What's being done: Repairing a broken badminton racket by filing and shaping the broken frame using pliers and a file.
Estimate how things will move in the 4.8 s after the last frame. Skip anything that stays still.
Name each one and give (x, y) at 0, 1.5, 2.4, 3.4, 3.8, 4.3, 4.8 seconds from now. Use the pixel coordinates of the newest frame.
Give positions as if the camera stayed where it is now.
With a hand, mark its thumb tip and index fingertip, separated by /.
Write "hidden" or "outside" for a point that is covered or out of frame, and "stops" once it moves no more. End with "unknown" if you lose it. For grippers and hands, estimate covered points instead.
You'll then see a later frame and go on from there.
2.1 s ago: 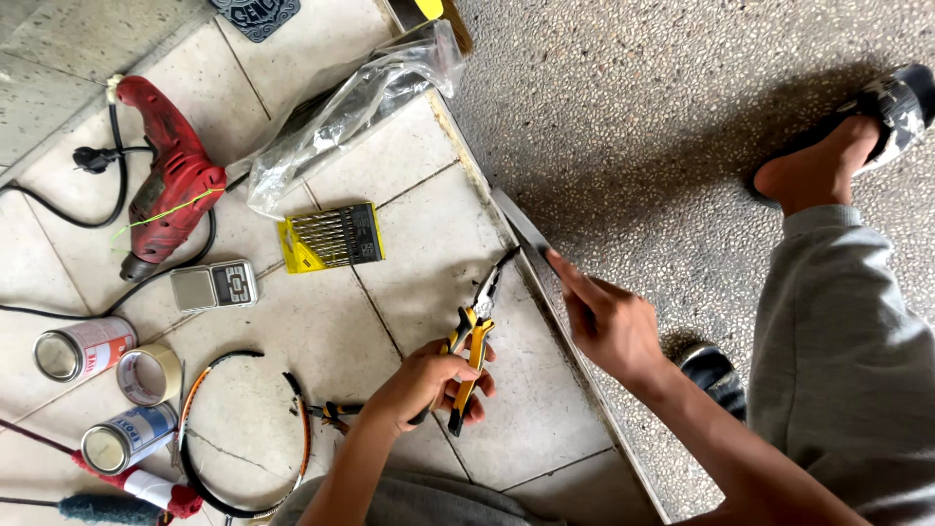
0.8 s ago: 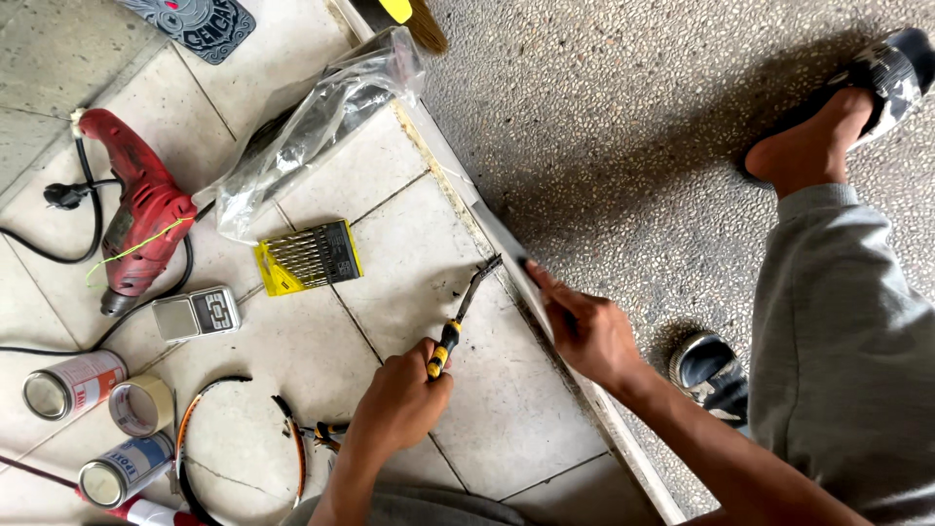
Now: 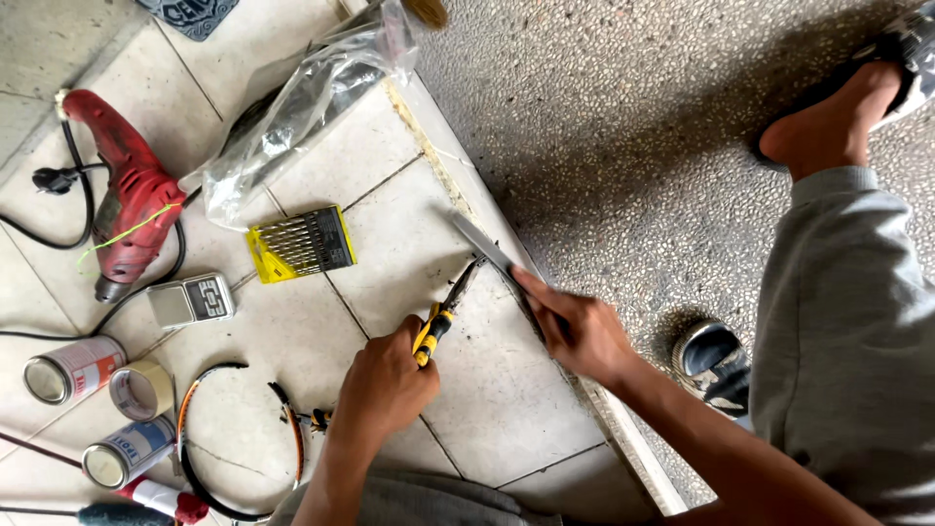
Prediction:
flat metal file with blue handle: (501, 263) (491, 261) (498, 242) (536, 237) (527, 292) (527, 298) (537, 289)
large yellow and black pliers: (435, 326) (443, 320) (430, 312) (444, 311) (448, 337) (457, 337) (457, 334)
small black racket frame fragment: (482, 256) (484, 270) (470, 241) (484, 247) (492, 278) (501, 266) (498, 278)
left hand: (417, 369)/(421, 348) (413, 348)/(408, 332) (402, 337)/(394, 322) (419, 362)/(413, 328) (419, 390)/(426, 358) (420, 380)/(421, 350) (422, 379)/(423, 355)
right hand: (536, 304)/(523, 270) (546, 300)/(513, 275) (544, 287)/(520, 260) (569, 290)/(556, 247) (577, 327)/(558, 298) (577, 325)/(555, 299) (580, 321)/(563, 288)

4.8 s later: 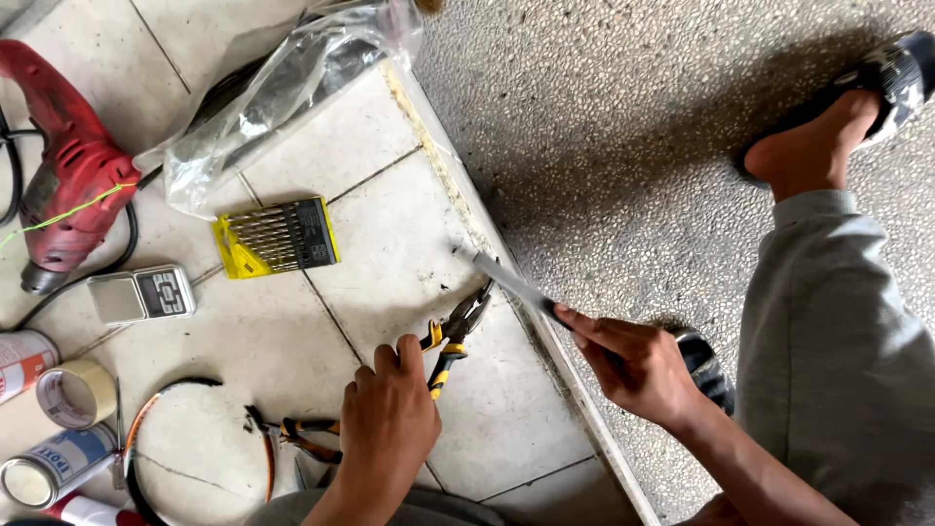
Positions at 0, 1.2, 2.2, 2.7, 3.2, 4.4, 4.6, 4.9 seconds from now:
flat metal file with blue handle: (535, 300) (492, 270) (498, 269) (513, 296) (524, 298) (485, 259) (521, 262) (475, 267)
large yellow and black pliers: (444, 340) (454, 348) (456, 349) (456, 346) (457, 345) (429, 351) (419, 350) (408, 336)
small black racket frame fragment: (489, 283) (490, 288) (494, 284) (490, 292) (494, 285) (483, 280) (480, 270) (471, 253)
left hand: (404, 386)/(407, 362) (432, 377)/(412, 355) (428, 374)/(411, 359) (427, 373)/(412, 359) (440, 391)/(421, 362) (414, 395)/(410, 374) (407, 395)/(424, 379) (404, 386)/(429, 371)
right hand: (577, 334)/(564, 300) (556, 317)/(525, 285) (537, 321)/(522, 288) (560, 339)/(544, 309) (564, 340)/(548, 308) (530, 297)/(503, 270) (559, 313)/(540, 282) (523, 310)/(500, 284)

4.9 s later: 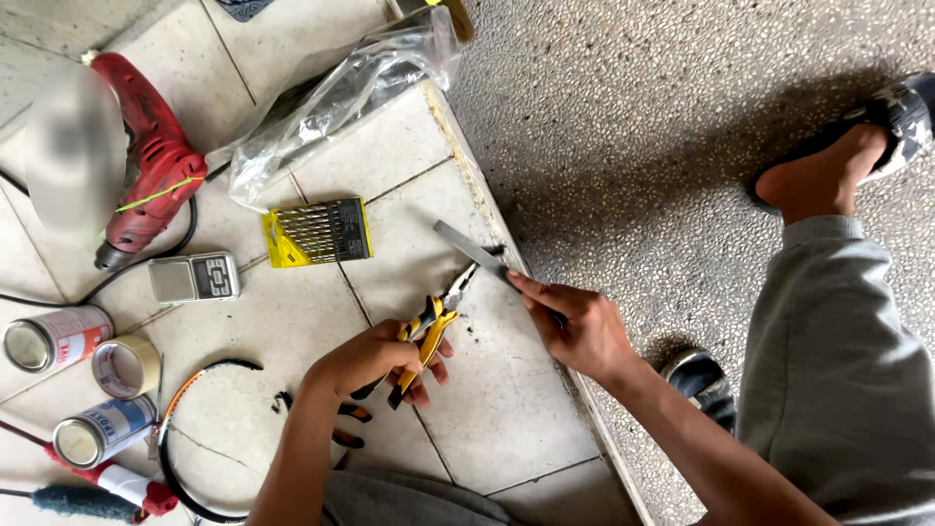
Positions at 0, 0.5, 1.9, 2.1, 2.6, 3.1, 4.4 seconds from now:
flat metal file with blue handle: (494, 266) (513, 263) (513, 251) (515, 295) (513, 287) (509, 267) (539, 287)
left hand: (424, 370)/(447, 361) (420, 364)/(454, 359) (445, 373)/(447, 373) (440, 373)/(440, 375) (446, 374)/(449, 373) (449, 376)/(445, 376) (411, 348)/(399, 327)
right hand: (537, 308)/(516, 282) (563, 306)/(540, 279) (552, 292)/(530, 264) (560, 335)/(543, 305) (551, 326)/(528, 295) (544, 310)/(526, 281) (585, 330)/(563, 302)

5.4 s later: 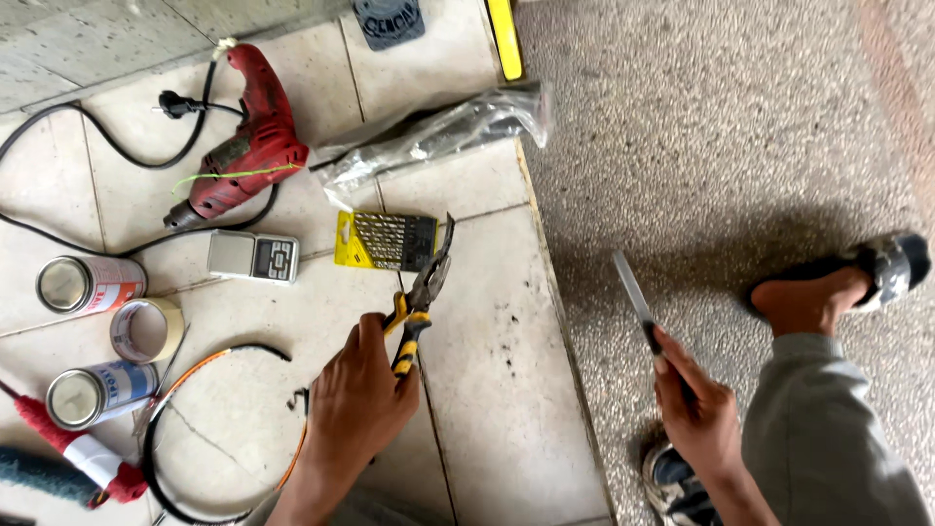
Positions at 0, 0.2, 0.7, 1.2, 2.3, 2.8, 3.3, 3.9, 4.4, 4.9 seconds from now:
flat metal file with blue handle: (644, 317) (654, 306) (613, 301) (486, 315) (480, 342) (480, 342) (480, 342) (480, 342) (480, 342) (497, 319)
large yellow and black pliers: (411, 314) (393, 319) (397, 336) (405, 337) (479, 499) (427, 492) (451, 456) (442, 458) stops
small black racket frame fragment: (447, 232) (433, 229) (441, 250) (441, 252) (465, 377) (445, 312) (353, 354) stops
broken orange and black badminton racket: (172, 508) (172, 508) (172, 508) (172, 508) (172, 508) (172, 508) (172, 508) (172, 508) outside outside
left hand: (407, 368)/(385, 333) (396, 372)/(371, 339) (399, 382)/(377, 344) (403, 397)/(383, 358) outside/(481, 511) outside/(444, 493) (467, 486)/(435, 481) (392, 471)/(397, 492) (316, 438)/(305, 436) (257, 519)/(251, 498)
right hand: (660, 372)/(660, 333) (670, 364)/(674, 322) (629, 342)/(625, 310) (506, 361)/(508, 321) (461, 426)/(464, 398) (448, 329)/(452, 316) (389, 346)/(443, 332) (454, 336)/(417, 293) (462, 370)/(505, 376) (494, 371)/(512, 363)

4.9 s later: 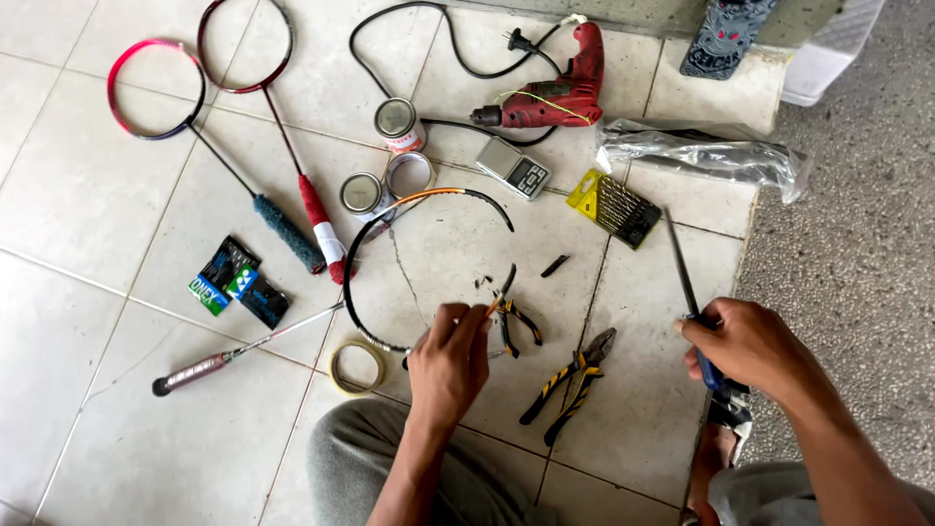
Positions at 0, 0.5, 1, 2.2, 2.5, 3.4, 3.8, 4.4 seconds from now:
flat metal file with blue handle: (690, 300) (647, 241) (637, 229) (684, 221) (717, 209) (865, 269) (805, 295) outside
large yellow and black pliers: (573, 380) (573, 380) (573, 380) (510, 305) (503, 300) stops
broken orange and black badminton racket: (348, 302) (394, 323) (410, 327) (450, 324) (482, 317) (625, 189) (621, 228) (632, 229)
small orange and black cutting pliers: (513, 321) (513, 321) (513, 321) (474, 291) (468, 279) stops
left hand: (487, 322)/(486, 308) (541, 374)/(550, 354) (561, 387)/(564, 376) (552, 349)/(551, 328) (566, 434)/(562, 431) (601, 223)/(617, 214) (697, 340)/(713, 329) (724, 349)/(735, 342)
right hand: (681, 330)/(689, 335) (614, 278)/(595, 280) (602, 276)/(622, 291) (646, 257)/(663, 273) (683, 248)/(672, 267) (818, 295)/(824, 306) (777, 302)/(777, 316) outside

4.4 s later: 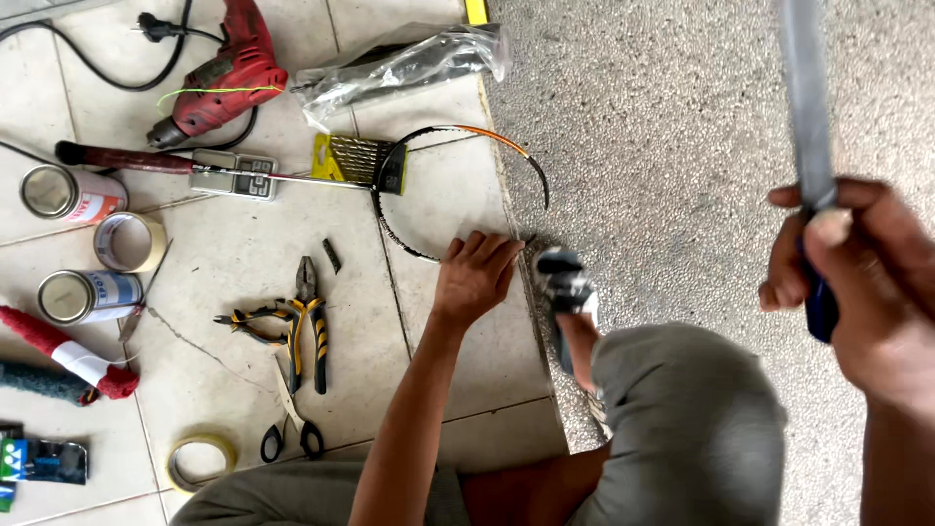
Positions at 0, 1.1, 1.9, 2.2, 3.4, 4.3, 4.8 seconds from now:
flat metal file with blue handle: (811, 146) (632, 284) (571, 273) (570, 280) (563, 226) (577, 275) (543, 217)
broken orange and black badminton racket: (375, 188) (450, 156) (388, 185) (384, 186) (385, 191) stops
left hand: (514, 256)/(520, 244) (541, 237)/(548, 230) (529, 243)/(529, 241) stops
right hand: (808, 224)/(773, 201) (651, 329)/(646, 288) (603, 322)/(591, 288) (601, 321)/(585, 289) (585, 270)/(568, 240) (616, 321)/(596, 287) (573, 263)/(545, 231)

